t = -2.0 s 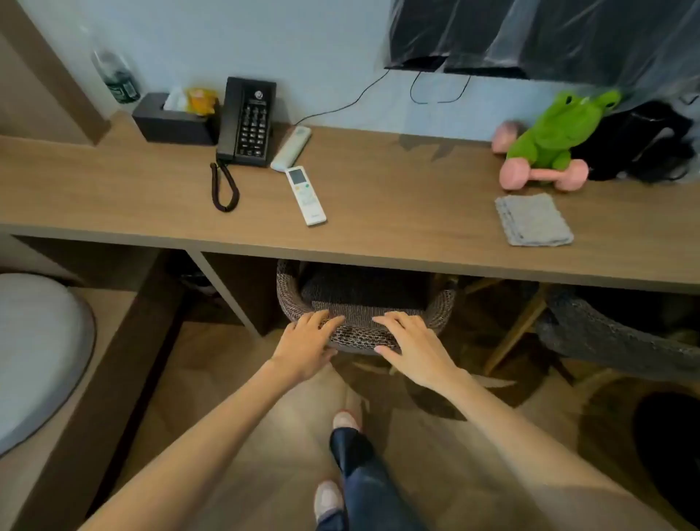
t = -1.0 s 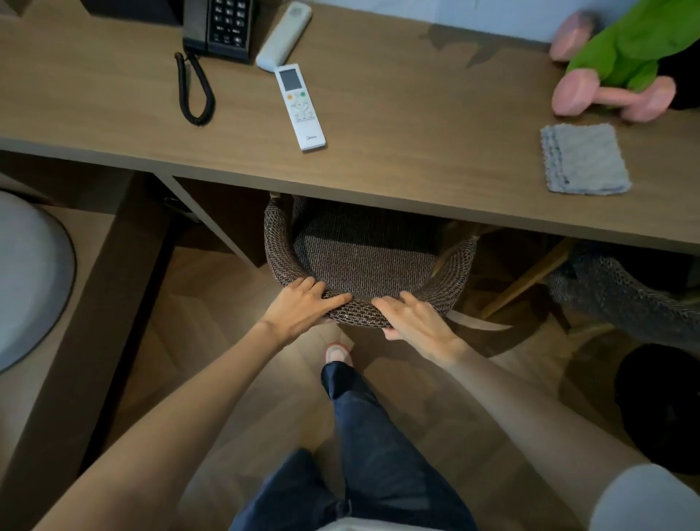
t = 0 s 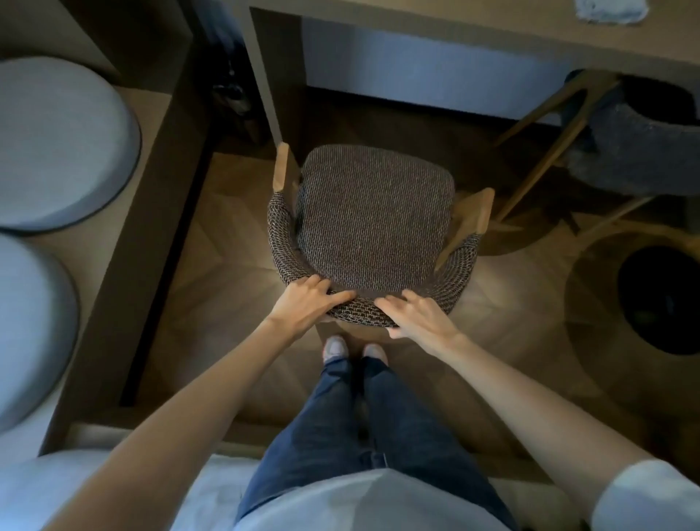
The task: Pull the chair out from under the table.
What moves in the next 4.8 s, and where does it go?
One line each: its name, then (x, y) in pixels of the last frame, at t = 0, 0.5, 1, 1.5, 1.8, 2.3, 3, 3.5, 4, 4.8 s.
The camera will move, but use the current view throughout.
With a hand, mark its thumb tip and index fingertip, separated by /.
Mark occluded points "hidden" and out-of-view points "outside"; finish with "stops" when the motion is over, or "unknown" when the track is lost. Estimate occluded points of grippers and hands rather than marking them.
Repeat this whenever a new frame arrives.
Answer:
brown woven chair with wooden arms: (372, 232) (363, 264) (365, 262) (365, 262) (365, 262) (365, 262) (352, 276) (303, 301) (282, 326) (282, 326)
left hand: (326, 297)/(355, 281) (303, 379)/(334, 358) (367, 324)/(372, 290) (487, 276)/(481, 248) (515, 295)/(499, 269) (482, 267)/(454, 257) (474, 274)/(460, 276) (418, 344)/(395, 337) (460, 190)/(438, 177) (604, 3)/outside
right hand: (393, 329)/(382, 300) (391, 403)/(379, 371) (416, 321)/(406, 312) (536, 263)/(520, 255) (562, 251)/(542, 244) (505, 235)/(482, 226) (477, 251)/(460, 250) (428, 326)/(416, 326) (477, 172)/(460, 173) (628, 2)/outside

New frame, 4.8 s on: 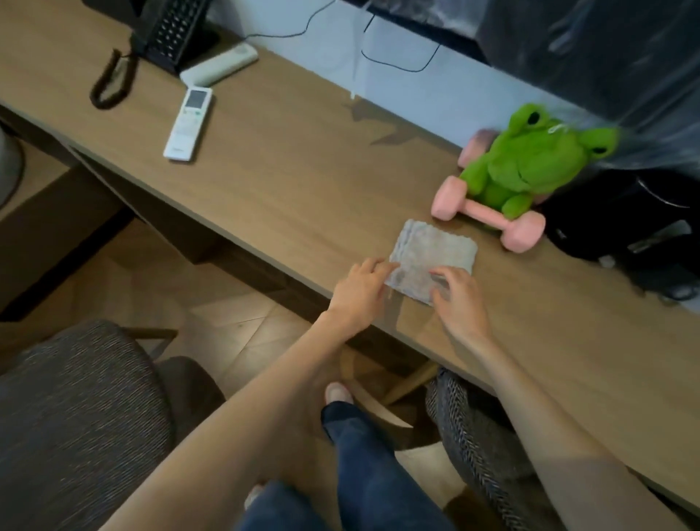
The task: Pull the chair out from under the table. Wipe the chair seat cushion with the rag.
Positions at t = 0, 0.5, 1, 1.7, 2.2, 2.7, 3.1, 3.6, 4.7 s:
light gray rag: (431, 261) (373, 258) (115, 393) outside outside outside outside (48, 445) (49, 436)
left hand: (388, 287)/(398, 262) (352, 258)/(353, 248) (84, 412)/(46, 402) outside outside outside (52, 461)/(10, 488) (29, 476)/(26, 482) (21, 484)/(3, 488)
right hand: (433, 293)/(430, 275) (384, 264)/(385, 257) (120, 391)/(119, 390) outside outside outside (25, 421)/(20, 417) (32, 411)/(38, 399) (50, 392)/(30, 382)

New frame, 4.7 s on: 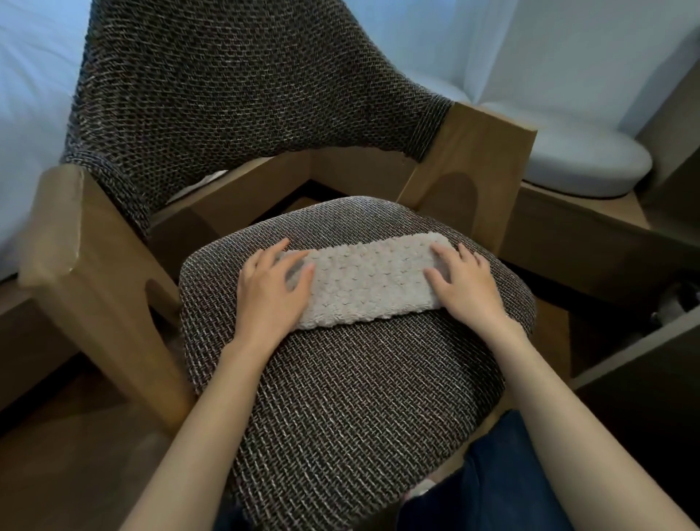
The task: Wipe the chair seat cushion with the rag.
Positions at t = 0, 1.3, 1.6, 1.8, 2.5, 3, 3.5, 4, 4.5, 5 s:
light gray rag: (366, 280) (312, 274) (351, 191) (343, 227) (333, 213) (325, 184) (323, 218) (352, 207) (465, 241) (364, 191)
left hand: (310, 263)/(306, 248) (261, 256)/(258, 238) (281, 245)/(270, 225) (285, 237)/(279, 221) (277, 230)/(269, 217) (276, 231)/(269, 217) (278, 232)/(274, 217) (319, 241)/(317, 223) (328, 246)/(326, 227) (329, 241)/(329, 224)
right hand: (426, 267)/(432, 246) (323, 301)/(311, 269) (340, 217)/(349, 187) (335, 199)/(344, 208) (304, 219)/(324, 206) (313, 193)/(336, 190) (313, 230)/(322, 226) (344, 216)/(364, 215) (455, 247)/(464, 256) (343, 196)/(361, 203)

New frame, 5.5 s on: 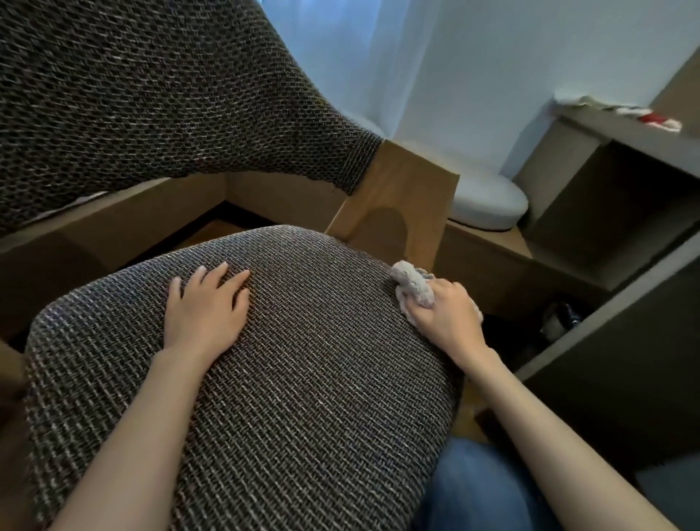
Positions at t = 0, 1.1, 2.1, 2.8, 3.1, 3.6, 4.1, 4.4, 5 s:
light gray rag: (418, 288) (334, 272) (256, 231) (353, 338) (415, 390) (276, 279) (216, 230) (272, 298) (395, 431)
left hand: (246, 284)/(244, 264) (243, 281)/(239, 261) (236, 282)/(226, 258) (239, 289)/(232, 268) (258, 298)/(252, 276) (227, 289)/(218, 266) (208, 279)/(194, 259) (208, 283)/(193, 262) (245, 299)/(233, 277)
right hand: (410, 294)/(418, 308) (325, 293)/(335, 279) (238, 238)/(252, 228) (348, 358)/(350, 340) (406, 415)/(403, 387) (262, 291)/(268, 279) (202, 240)/(220, 241) (265, 318)/(269, 299) (380, 451)/(377, 423)

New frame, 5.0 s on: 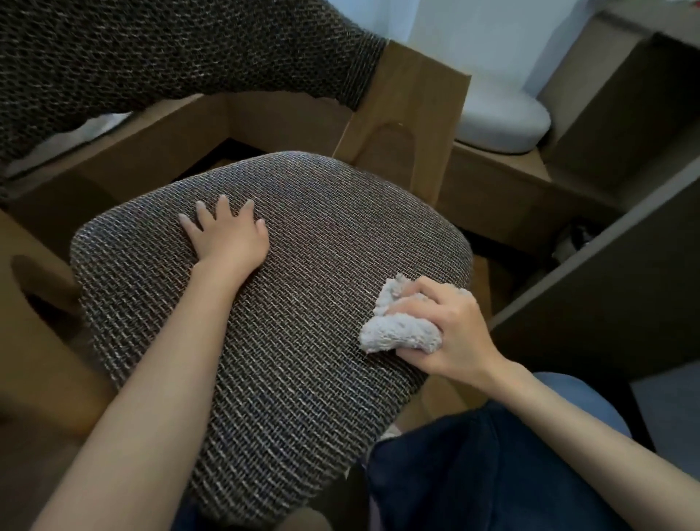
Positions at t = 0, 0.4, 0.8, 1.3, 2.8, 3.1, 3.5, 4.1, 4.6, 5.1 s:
light gray rag: (402, 322) (312, 267) (205, 170) (207, 193) (299, 293) (207, 216) (170, 196) (356, 359) (400, 261) (374, 267)
left hand: (260, 219)/(246, 200) (241, 233)/(232, 211) (213, 244)/(201, 225) (203, 245)/(198, 226) (187, 269)/(171, 245) (187, 287)/(165, 257) (187, 286)/(169, 260) (222, 294)/(218, 274) stops
right hand: (389, 337)/(386, 317) (296, 278)/(298, 253) (195, 180)/(198, 159) (200, 185)/(202, 186) (283, 309)/(279, 293) (185, 214)/(196, 216) (151, 204)/(166, 199) (339, 371)/(334, 354) (388, 257)/(392, 259) (356, 259)/(362, 255)

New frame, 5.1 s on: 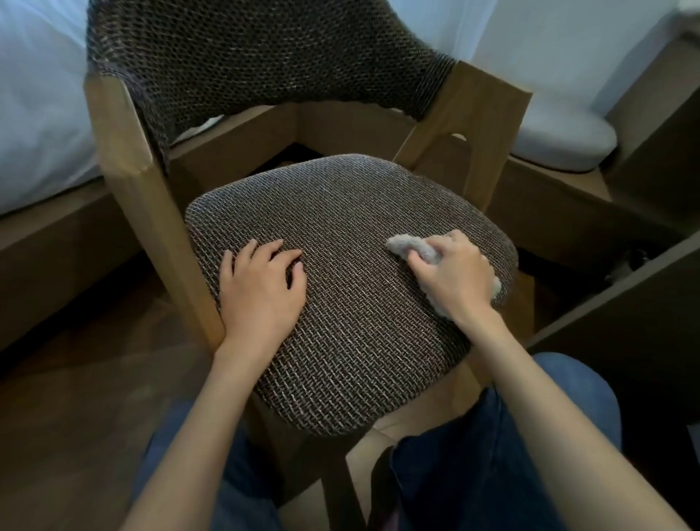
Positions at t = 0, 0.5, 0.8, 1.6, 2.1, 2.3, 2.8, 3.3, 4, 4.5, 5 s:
brown woven chair with wooden arms: (345, 241) (345, 241) (345, 241) (345, 241) (345, 241) (345, 241) (345, 241) (345, 241) (331, 244) (323, 249) (349, 231)
light gray rag: (424, 255) (351, 359) (395, 363) (333, 394) (459, 311) (493, 263) (390, 233) (270, 175) (248, 193) (219, 192) (289, 323)
left hand: (298, 259)/(296, 245) (294, 260)/(296, 247) (301, 262)/(302, 249) (303, 264)/(304, 251) (354, 270)/(352, 251) (367, 268)/(366, 246) (321, 263)/(325, 238) (215, 279)/(172, 271) (216, 274)/(142, 243) (222, 281)/(136, 243) (219, 282)/(127, 240)
right hand: (410, 245)/(415, 244) (323, 360)/(328, 352) (381, 366)/(379, 353) (310, 396)/(313, 379) (453, 307)/(453, 302) (497, 245)/(496, 251) (377, 229)/(377, 230) (258, 169)/(262, 169) (234, 192)/(244, 195) (199, 185)/(208, 191) (274, 333)/(258, 327)

